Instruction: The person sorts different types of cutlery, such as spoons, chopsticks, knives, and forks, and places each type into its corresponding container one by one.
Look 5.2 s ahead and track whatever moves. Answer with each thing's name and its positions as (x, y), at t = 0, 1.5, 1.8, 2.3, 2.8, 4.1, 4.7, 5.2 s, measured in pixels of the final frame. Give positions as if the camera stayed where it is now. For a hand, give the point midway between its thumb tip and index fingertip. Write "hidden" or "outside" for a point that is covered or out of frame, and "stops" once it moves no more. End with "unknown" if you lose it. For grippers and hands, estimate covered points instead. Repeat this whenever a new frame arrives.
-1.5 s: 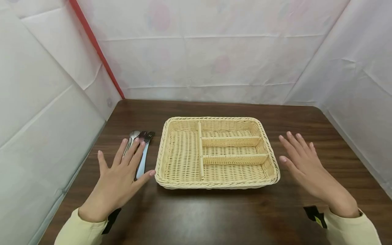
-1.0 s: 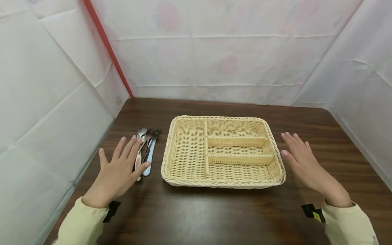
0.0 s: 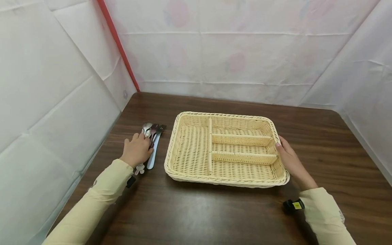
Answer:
dark metal fork: (154, 141) (154, 139) (154, 137) (156, 131) (167, 127) (186, 138) (188, 143) (189, 145)
left hand: (144, 149) (144, 147) (144, 145) (148, 136) (160, 131) (177, 142) (179, 141) (181, 141)

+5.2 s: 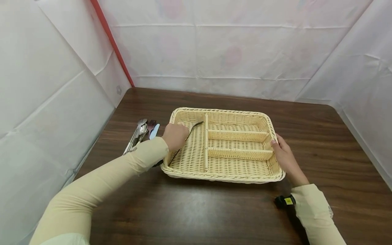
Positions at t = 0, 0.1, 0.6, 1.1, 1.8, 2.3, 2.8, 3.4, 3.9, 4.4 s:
purple metal spoon: (151, 127) (151, 127) (151, 127) (151, 127) (145, 143) (146, 132) (157, 116) (187, 129) (188, 137) (187, 142)
left hand: (177, 138) (177, 139) (151, 130) (138, 139) (143, 140) (140, 133) (150, 117) (180, 127) (181, 133) (184, 136)

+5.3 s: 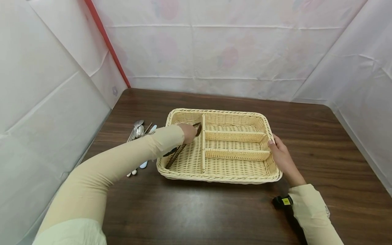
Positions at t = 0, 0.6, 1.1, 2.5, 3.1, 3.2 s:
metal chopstick with pale handle: (146, 131) (146, 131) (146, 131) (143, 129) (173, 125) (178, 124)
left hand: (186, 138) (150, 125) (128, 142) (132, 132) (161, 129) (163, 128)

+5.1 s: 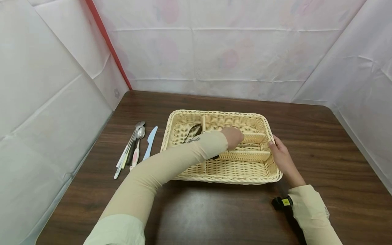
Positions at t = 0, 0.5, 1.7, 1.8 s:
left hand: (231, 144) (232, 144) (222, 132) (216, 130)

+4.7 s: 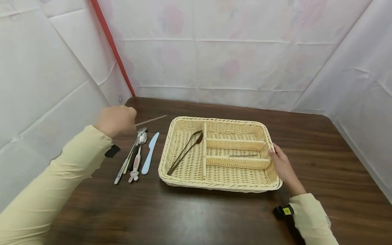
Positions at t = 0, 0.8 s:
metal chopstick with white handle: (136, 125) (205, 129)
left hand: (125, 126) (191, 127)

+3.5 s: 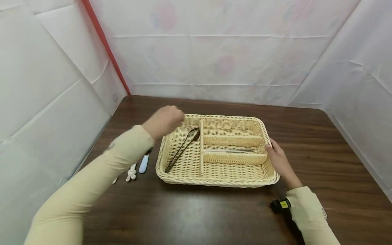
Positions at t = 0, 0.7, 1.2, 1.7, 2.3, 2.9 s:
metal chopstick with white handle: (115, 180) (115, 180) (119, 160) (117, 157) (127, 139) (189, 131)

